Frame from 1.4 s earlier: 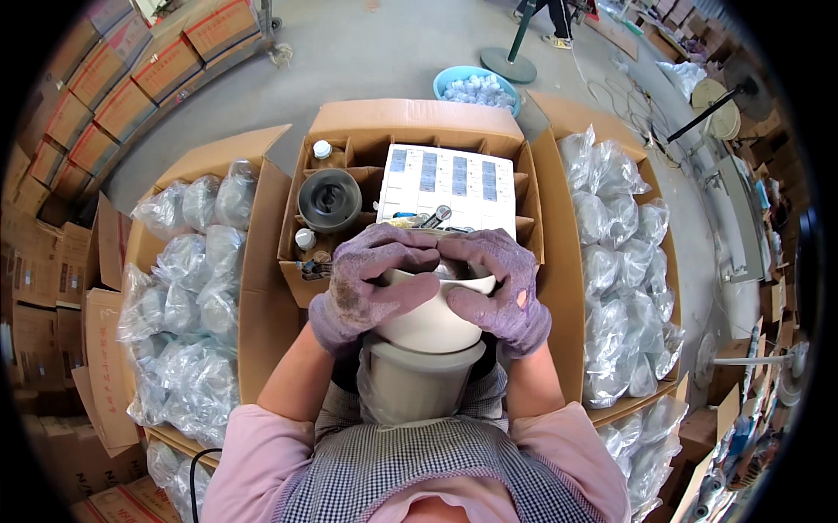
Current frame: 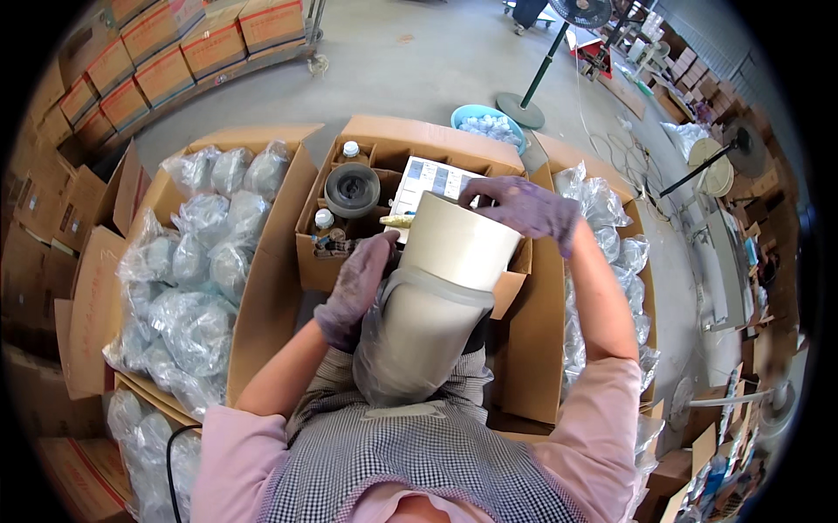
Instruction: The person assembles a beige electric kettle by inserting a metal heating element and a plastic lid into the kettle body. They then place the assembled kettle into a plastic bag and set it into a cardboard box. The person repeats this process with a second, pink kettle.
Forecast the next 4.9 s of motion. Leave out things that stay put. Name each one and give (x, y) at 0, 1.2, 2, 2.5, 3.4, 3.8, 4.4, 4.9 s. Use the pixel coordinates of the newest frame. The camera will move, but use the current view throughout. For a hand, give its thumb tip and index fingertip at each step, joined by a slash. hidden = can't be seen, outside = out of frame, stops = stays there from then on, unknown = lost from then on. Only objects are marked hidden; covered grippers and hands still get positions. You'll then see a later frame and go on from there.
beige kettle body: (435, 294) (468, 347) (476, 365) (489, 376) (468, 355) (462, 307) (418, 288) (421, 274)
clear plastic bag: (399, 360) (385, 372) (391, 375) (387, 380) (383, 368) (394, 355) (394, 358) (370, 313)
left hand: (387, 246)/(396, 234) (451, 333)/(445, 327) (461, 338)/(455, 329) (460, 346)/(457, 330) (446, 318)/(431, 324) (420, 257)/(428, 246) (414, 218)/(406, 213) (364, 176)/(389, 163)
right hand: (485, 223)/(470, 208) (533, 340)/(533, 308) (532, 343)/(523, 328) (536, 358)/(543, 325) (524, 319)/(529, 297) (532, 270)/(519, 236) (469, 373)/(482, 265) (476, 231)/(463, 214)

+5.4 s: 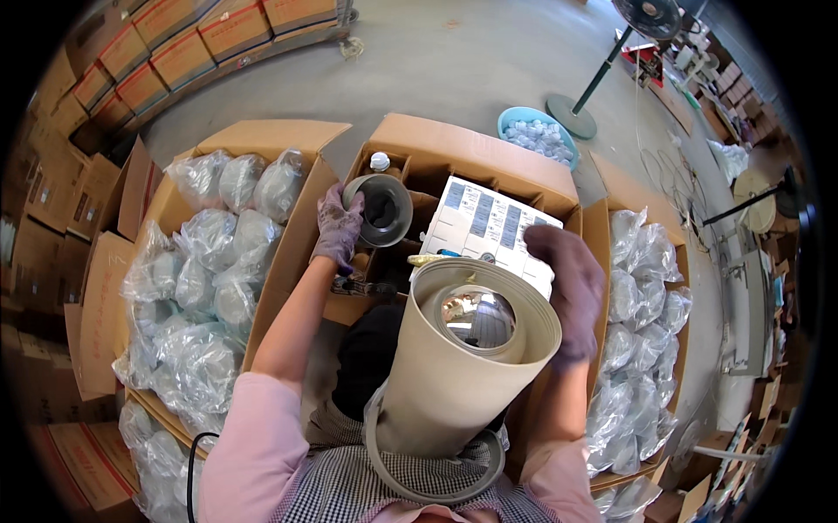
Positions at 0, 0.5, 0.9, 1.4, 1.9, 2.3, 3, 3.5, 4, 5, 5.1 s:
beige kettle body: (458, 360) (458, 360) (458, 360) (458, 360) (469, 392) (478, 390) (456, 386) (456, 391) (444, 506) (487, 417) (495, 421)
round gray plastic lid: (378, 209) (510, 166) (541, 159) (512, 267) (515, 312) (516, 299) (483, 306) (489, 298) outside (574, 340) (573, 357)
clear plastic bag: hidden hidden hidden hidden hidden hidden (446, 459) (441, 467) (420, 477) (391, 488) (394, 491)
left hand: (368, 195)/(350, 186) (499, 178)/(488, 111) (519, 244)/(564, 191) (455, 287)/(491, 229) (495, 351)/(520, 291) (449, 246)/(471, 191) (429, 251)/(449, 266) (383, 281)/(444, 276) (546, 391)/(542, 401) (443, 423)/(460, 381) (436, 420)/(455, 376)
right hand: (546, 248)/(535, 238) (492, 174)/(538, 116) (519, 195)/(524, 129) (605, 195)/(550, 187) (543, 272)/(496, 266) (617, 285)/(577, 234) (507, 349)/(504, 287) (523, 361)/(507, 307) outside (574, 349)/(568, 328) (576, 367)/(564, 334)

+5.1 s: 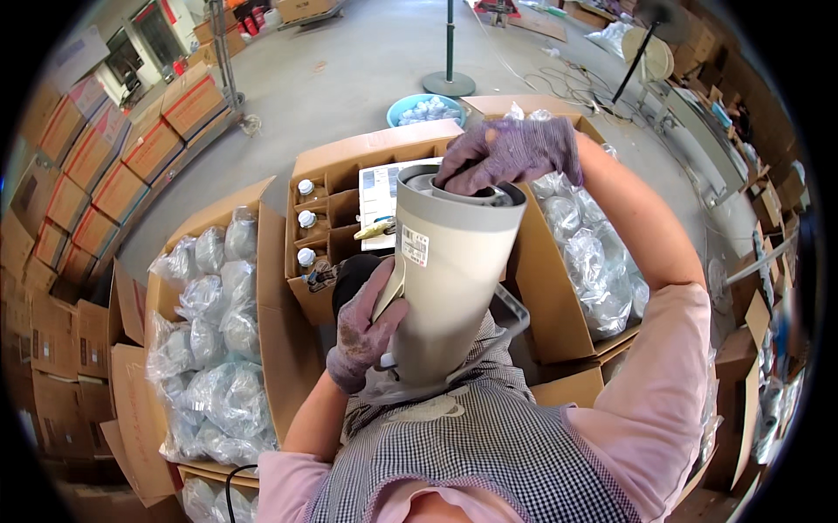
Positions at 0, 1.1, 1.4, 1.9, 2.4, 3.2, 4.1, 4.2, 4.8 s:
beige kettle body: (448, 281) (427, 273) (408, 267) (403, 276) (394, 279) (381, 283) (382, 283) (378, 278) (395, 285)
round gray plastic lid: (461, 196) (432, 178) (393, 174) (372, 183) (364, 182) (341, 190) (339, 206) (337, 202) (378, 190)
clear plastic bag: (406, 386) (404, 375) (408, 365) (401, 352) (396, 359) (417, 365) (434, 362) stops
left hand: (402, 305)/(394, 262) (383, 273)/(384, 247) (350, 348)/(353, 272) (333, 223)/(333, 218) (342, 186)/(332, 183) (318, 189)/(310, 192) (290, 223)/(289, 227) (295, 221)/(291, 226) (376, 182)/(354, 189)
right hand: (459, 194)/(445, 188) (476, 256)/(488, 174) (464, 225)/(441, 153) (378, 207)/(372, 153) (497, 344)/(496, 327) (484, 292)/(480, 280) (465, 319)/(458, 303) (456, 325)/(447, 304) (464, 348)/(449, 331)

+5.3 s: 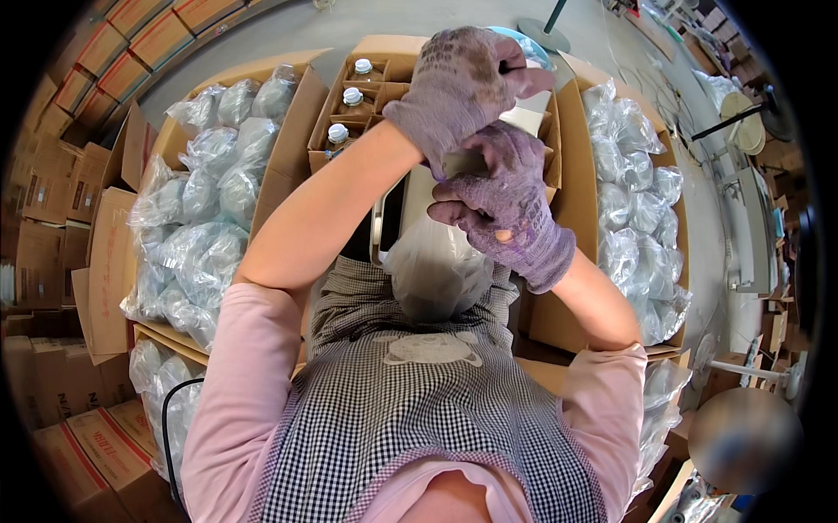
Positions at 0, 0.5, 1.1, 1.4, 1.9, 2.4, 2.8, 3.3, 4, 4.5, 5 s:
beige kettle body: (439, 216) (457, 195) (439, 183) (421, 185) (403, 191) (384, 184) (375, 192) (371, 194) (411, 187) (394, 216) (447, 181)
round gray plastic lid: (521, 111) (482, 86) (445, 83) (396, 82) (365, 93) (344, 89) (324, 103) (315, 106) (395, 85) (370, 139) (474, 79)
clear plastic bag: (439, 268) (444, 270) (408, 280) (417, 255) (405, 252) (414, 261) (408, 268) (425, 282) (418, 265) (435, 285) (439, 222)
left hand: (537, 87)/(517, 78) (478, 128)/(471, 63) (347, 260)/(333, 243) (371, 196)/(356, 172) (346, 172)/(336, 84) (302, 154)/(302, 106) (257, 130)/(305, 115) (260, 97)/(331, 89) (326, 37)/(323, 93) (299, 48)/(317, 105) (414, 29)/(421, 39)
right hand: (434, 219)/(447, 202) (474, 106)/(492, 73) (440, 102)/(458, 75) (385, 99)/(408, 74) (360, 67)/(373, 14) (457, 243)/(457, 225) (468, 252)/(458, 216) (478, 259)/(468, 239) (493, 226)/(485, 207) (512, 205)/(508, 178) (533, 128)/(537, 118)

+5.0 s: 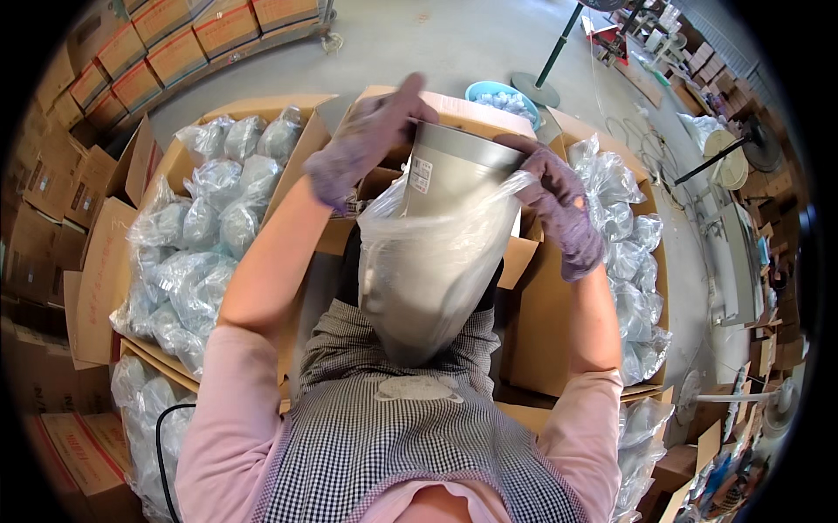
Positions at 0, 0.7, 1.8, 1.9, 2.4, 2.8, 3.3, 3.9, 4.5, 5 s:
beige kettle body: (439, 235) (465, 250) (641, 137) (643, 139) (619, 177) (634, 194) stops
round gray plastic lid: (469, 144) (504, 157) hidden hidden hidden hidden hidden hidden hidden hidden
clear plastic bag: (429, 272) (459, 255) (640, 132) (643, 134) (621, 175) (634, 194) stops
left hand: (420, 95)/(425, 101) (370, 232)/(394, 203) (597, 155)/(606, 151) (606, 157)/(613, 153) (603, 202)/(597, 198) (635, 223)/(637, 207) (304, 194)/(298, 177) (222, 257)/(214, 253) (248, 185)/(242, 175) (321, 464)/(332, 470)
right hand: (517, 190)/(522, 180) (532, 175)/(530, 159) (640, 252)/(634, 248) (633, 251)/(628, 248) (600, 258)/(608, 250) (607, 262)/(613, 255) (631, 245)/(634, 241) (387, 214)/(371, 196) (393, 198)/(386, 189) (397, 206)/(394, 201)

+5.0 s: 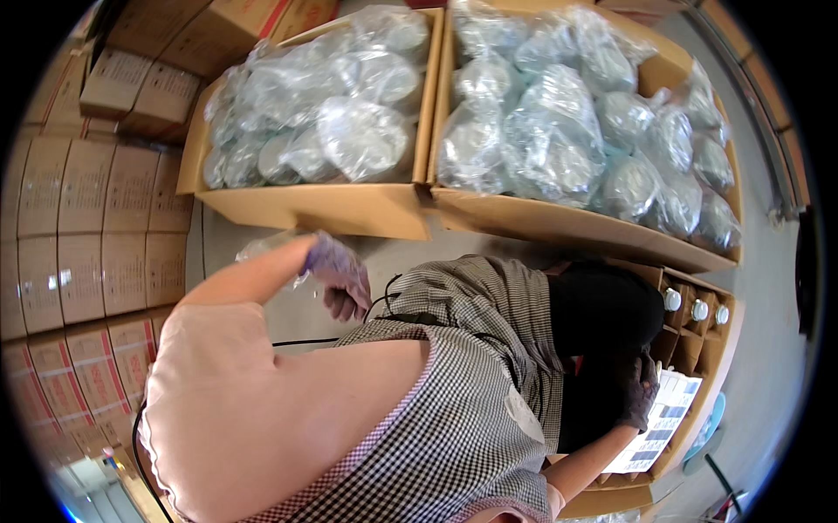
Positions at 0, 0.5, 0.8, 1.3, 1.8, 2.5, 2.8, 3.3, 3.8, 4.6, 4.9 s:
pale gray kettle in clear bag: (272, 255) (299, 252) (297, 250) (262, 189) (634, 17) (679, 88) (606, 34) (631, 58) (672, 84) stops
pink kettle in clear bag: (677, 203) (677, 203) (677, 203) (677, 203) (677, 203) (677, 203) (677, 203) (677, 203) (646, 192) (739, 158) (653, 418)
left hand: (367, 309)/(361, 316) (346, 276)/(332, 248) (315, 253)/(306, 249) (205, 220)/(215, 207) outside (630, 91)/(631, 88) (599, 76)/(596, 80) (620, 83)/(617, 72) (664, 196)/(661, 184) (682, 134)/(702, 123) (623, 346)/(639, 367)
right hand: (639, 360)/(643, 352) (644, 368)/(648, 361) (646, 374)/(647, 366) (643, 375)/(645, 366) (637, 378)/(642, 371) (628, 374)/(629, 371) (625, 365)/(624, 365) (626, 366)/(624, 368) (626, 367)/(623, 368) (696, 368)/(704, 352) (698, 443)/(707, 423)

